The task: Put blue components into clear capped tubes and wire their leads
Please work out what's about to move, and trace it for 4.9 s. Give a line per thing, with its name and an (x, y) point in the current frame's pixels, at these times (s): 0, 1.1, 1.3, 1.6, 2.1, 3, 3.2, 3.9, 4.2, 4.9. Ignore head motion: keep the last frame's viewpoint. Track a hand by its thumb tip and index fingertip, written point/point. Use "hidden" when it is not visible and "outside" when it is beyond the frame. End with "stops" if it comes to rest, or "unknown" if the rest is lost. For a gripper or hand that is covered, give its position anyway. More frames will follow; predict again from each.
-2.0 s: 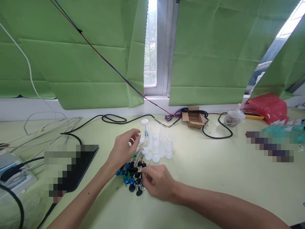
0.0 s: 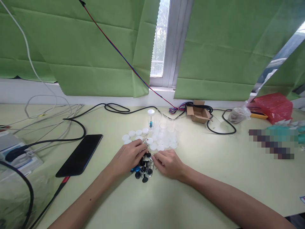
shiny blue component: hidden hidden hidden hidden hidden (133, 159) (132, 157) (138, 141) (136, 140) (134, 147)
left hand: (146, 149)/(146, 153) (145, 154)/(141, 158) (146, 151)/(143, 156) (149, 155)/(147, 160) (147, 155)/(148, 157) (140, 169)/(141, 168) (141, 163)/(141, 161) (143, 142)/(142, 142) (137, 136)/(138, 139) (140, 145)/(139, 148)
right hand: (154, 157)/(159, 165) (153, 158)/(151, 158) (153, 158)/(150, 156) (151, 160)/(151, 156) (151, 160)/(150, 157) (153, 158)/(151, 157) (153, 157)/(151, 156) stops

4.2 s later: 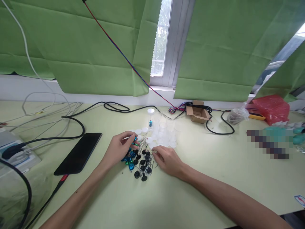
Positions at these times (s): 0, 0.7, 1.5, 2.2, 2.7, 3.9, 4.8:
shiny blue component: (135, 139) (133, 146) hidden hidden (133, 138) (138, 153) (141, 153)
left hand: (137, 135)/(137, 138) (140, 145)/(139, 147) (139, 146)/(138, 155) (135, 146)/(138, 153) (135, 139)/(137, 141) (145, 152)/(143, 157) unknown

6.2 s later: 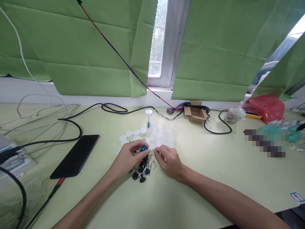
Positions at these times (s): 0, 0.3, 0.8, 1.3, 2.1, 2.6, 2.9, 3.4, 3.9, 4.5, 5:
shiny blue component: (143, 149) (146, 151) (149, 154) (150, 154) (152, 158) (152, 157) (146, 147) (142, 149) (142, 148) (140, 147) (136, 143)
thin bent metal wire: (153, 151) (154, 150) (155, 152) (155, 153) (158, 155) (159, 154) (149, 138) (142, 130) (143, 132) (140, 131) (136, 128)
left hand: (150, 150)/(149, 150) (150, 152)/(151, 149) (151, 155)/(153, 154) (152, 156)/(154, 155) (156, 161)/(158, 157) (156, 158)/(158, 159) (150, 147)/(150, 147) (145, 140)/(145, 144) (146, 140)/(147, 144) (143, 139)/(145, 142) (139, 137)/(141, 139)
right hand: (156, 152)/(154, 155) (161, 150)/(158, 154) (161, 152)/(157, 154) (161, 152)/(158, 156) (160, 151)/(160, 156) (160, 151)/(158, 153) (157, 151)/(156, 150) (151, 156)/(148, 155) (149, 162)/(147, 162) (152, 163)/(149, 164) (151, 159)/(148, 159)

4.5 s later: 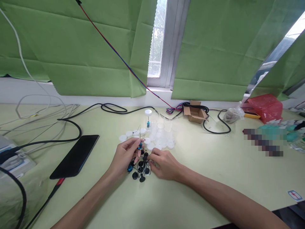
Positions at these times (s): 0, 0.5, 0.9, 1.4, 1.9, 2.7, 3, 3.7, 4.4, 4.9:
shiny blue component: (140, 146) (136, 143) (135, 143) (135, 144) (131, 140) (130, 140) (136, 144) (143, 151) stops
thin bent metal wire: (140, 130) (135, 128) (133, 127) (134, 128) (130, 125) (129, 125) (136, 130) (144, 135) (147, 138) (144, 136)
left hand: (143, 139)/(145, 141) (138, 136)/(140, 139) (137, 136)/(139, 138) (138, 137)/(139, 139) (133, 134)/(135, 136) (132, 134)/(135, 136) (137, 137)/(140, 141) (146, 142)/(147, 151) (148, 144)/(148, 152) (148, 144)/(149, 147)
right hand: (151, 163)/(149, 163) (151, 158)/(148, 159) (125, 202)/(128, 205) (128, 181)/(124, 180) (129, 184)/(122, 177) (126, 183)/(121, 181) (138, 156)/(139, 160) (152, 148)/(151, 154) (152, 149)/(152, 155) (153, 149)/(154, 155)

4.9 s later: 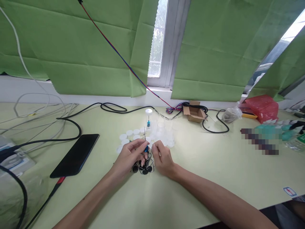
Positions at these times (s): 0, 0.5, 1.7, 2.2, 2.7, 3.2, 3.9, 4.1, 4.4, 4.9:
thin bent metal wire: (145, 134) (142, 134) (147, 135) (148, 135) (149, 136) (149, 137) (150, 139) (150, 139) (150, 139) (147, 135)
left hand: (149, 142)/(149, 146) (153, 147)/(148, 147) (149, 142)/(152, 146) (150, 142)/(152, 143) (150, 142)/(151, 149) (150, 144)/(150, 152) (149, 145)/(150, 154) (149, 145)/(151, 153) (149, 144)/(150, 153) (147, 141)/(148, 150)

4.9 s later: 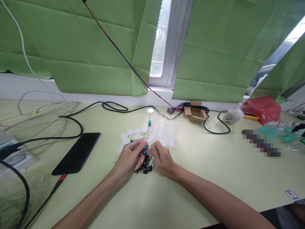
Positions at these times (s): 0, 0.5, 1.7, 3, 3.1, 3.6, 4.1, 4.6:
shiny blue component: (144, 150) (140, 146) (142, 147) stops
thin bent metal wire: (148, 134) (142, 131) (143, 132) (144, 133) stops
left hand: (148, 140)/(149, 149) (142, 137)/(144, 144) (144, 138)/(145, 145) stops
right hand: (152, 147)/(153, 153) (156, 146)/(160, 154) (151, 154)/(152, 153) (153, 153)/(152, 153) (153, 152)/(153, 152) (153, 150)/(153, 152) (153, 149)/(153, 151) (154, 147)/(152, 150)

